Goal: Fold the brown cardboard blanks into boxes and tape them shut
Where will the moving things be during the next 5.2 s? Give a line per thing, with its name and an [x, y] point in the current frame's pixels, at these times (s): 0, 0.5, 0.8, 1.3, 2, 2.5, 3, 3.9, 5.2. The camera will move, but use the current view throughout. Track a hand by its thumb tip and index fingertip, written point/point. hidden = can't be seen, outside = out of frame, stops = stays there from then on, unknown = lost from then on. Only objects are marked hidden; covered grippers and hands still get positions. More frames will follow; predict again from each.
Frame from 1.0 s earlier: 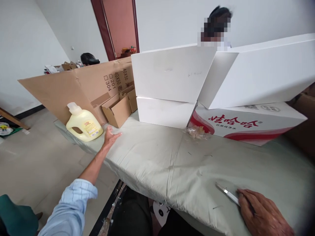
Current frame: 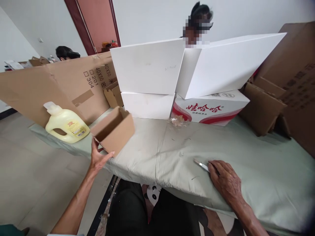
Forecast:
small brown cardboard box: [123, 128] [139, 145] [138, 149] [146, 154] [153, 168] [153, 170] [151, 167] [150, 167] [159, 185]
white utility knife: [204, 167] [204, 167] [204, 167] [204, 167] [204, 167] [210, 174] [214, 176] [219, 168] [197, 187]
right hand: [209, 164]/[207, 163] [211, 179]/[211, 176] [213, 178]/[214, 179] [213, 177]/[212, 174] [185, 165]/[183, 152] [209, 180]/[209, 174] [225, 185]/[223, 180] [230, 192]/[222, 191] [207, 209]/[224, 225]

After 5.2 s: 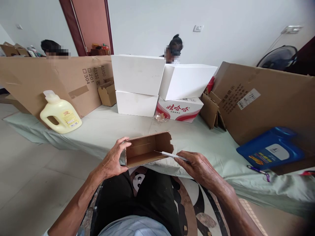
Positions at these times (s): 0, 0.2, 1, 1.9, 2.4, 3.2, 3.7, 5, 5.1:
small brown cardboard box: [148, 149] [149, 149] [150, 151] [151, 151] [151, 151] [149, 151] [142, 145] [147, 157] [145, 158]
white utility knife: [171, 155] [169, 155] [164, 154] [158, 154] [156, 155] [156, 150] [181, 152] [184, 162] [184, 162]
left hand: [128, 163]/[132, 144] [127, 163]/[132, 144] [129, 164]/[135, 146] [128, 164]/[137, 147] [128, 164]/[137, 147] [128, 163]/[135, 146] [125, 161]/[123, 138] [122, 168]/[130, 129] [120, 166]/[129, 127]
right hand: [175, 157]/[183, 166] [172, 156]/[180, 164] [166, 154]/[172, 161] [158, 154]/[163, 159] [158, 155]/[162, 160] [157, 153]/[160, 156] [184, 154]/[184, 157] [161, 136]/[161, 143] [158, 137]/[159, 144]

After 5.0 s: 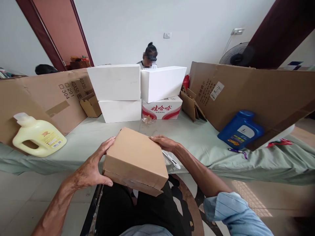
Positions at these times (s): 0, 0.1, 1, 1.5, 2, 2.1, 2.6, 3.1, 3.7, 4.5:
small brown cardboard box: [136, 161] [135, 163] [128, 149] [128, 148] [129, 151] [129, 152] [130, 151] [129, 151] [129, 151] [131, 146]
white utility knife: [172, 160] [172, 160] [172, 160] [166, 144] [124, 153] [123, 153] [122, 156] [124, 157] [135, 150] [172, 149]
strip of clear tape: [133, 183] [129, 180] [131, 153] [130, 151] [131, 156] [131, 157] [131, 148] [132, 146] [134, 152] [132, 150]
left hand: [113, 179]/[114, 138] [111, 177]/[112, 136] [116, 163]/[101, 136] [116, 164]/[98, 137] [118, 164]/[104, 139] [118, 164]/[105, 139] [119, 165]/[105, 139] [118, 165]/[105, 139] [119, 164]/[107, 140] [118, 164]/[99, 135]
right hand: [147, 137]/[150, 145] [145, 139]/[148, 146] [171, 155]/[173, 155] [171, 149]/[171, 151] [141, 153]/[141, 155] [140, 154]/[141, 155] [139, 156]/[138, 157] [139, 156]/[138, 157] [148, 149]/[149, 154] [176, 149]/[176, 151]

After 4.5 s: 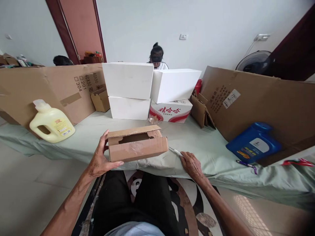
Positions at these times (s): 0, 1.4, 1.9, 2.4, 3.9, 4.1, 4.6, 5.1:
small brown cardboard box: [137, 144] [137, 148] [138, 148] [138, 148] [137, 146] [136, 147] [135, 151] [136, 151]
white utility knife: [177, 153] [188, 157] stops
strip of clear tape: [137, 148] [135, 145] [135, 144] [134, 145] [114, 142] [115, 141] [118, 144] [131, 147]
left hand: [123, 159]/[108, 129] [129, 143]/[133, 140] [131, 140]/[132, 141] [133, 139]/[134, 141] [116, 139]/[112, 141] [118, 142]/[112, 141] [118, 145]/[115, 144] [127, 158]/[126, 156]
right hand: [181, 153]/[180, 155] [143, 151]/[144, 140] [142, 151]/[143, 139] [141, 152]/[142, 140] [143, 154]/[144, 142] [144, 154]/[144, 142] [146, 159]/[145, 149] [146, 158]/[146, 149]

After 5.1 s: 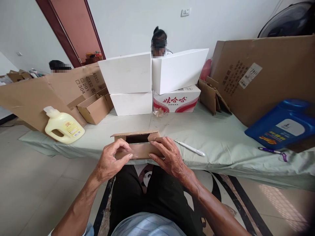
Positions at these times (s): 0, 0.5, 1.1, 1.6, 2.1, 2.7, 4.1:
strip of clear tape: [132, 143] [145, 145] [166, 130] [160, 112] [158, 114] [158, 113] hidden
left hand: [131, 153]/[129, 152] [141, 147]/[140, 146] [145, 148]/[146, 137] [145, 149]/[150, 149] unknown
right hand: [150, 152]/[149, 144] [146, 148]/[147, 145] [169, 129]/[169, 135] [162, 110]/[162, 113] [159, 115]/[162, 113] [164, 114]/[162, 114] [150, 153]/[152, 156]

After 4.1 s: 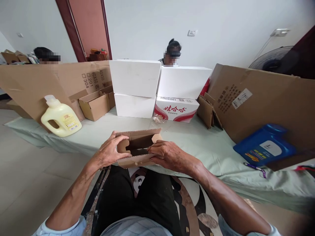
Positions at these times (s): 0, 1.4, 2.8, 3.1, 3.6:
left hand: [130, 152]/[128, 139] [126, 159]/[116, 137] [121, 152]/[113, 130] [118, 145]/[107, 128] [121, 142]/[106, 127]
right hand: [151, 156]/[153, 159] [164, 152]/[165, 138] [158, 167]/[155, 147] [157, 173]/[153, 160] [159, 170]/[157, 161]

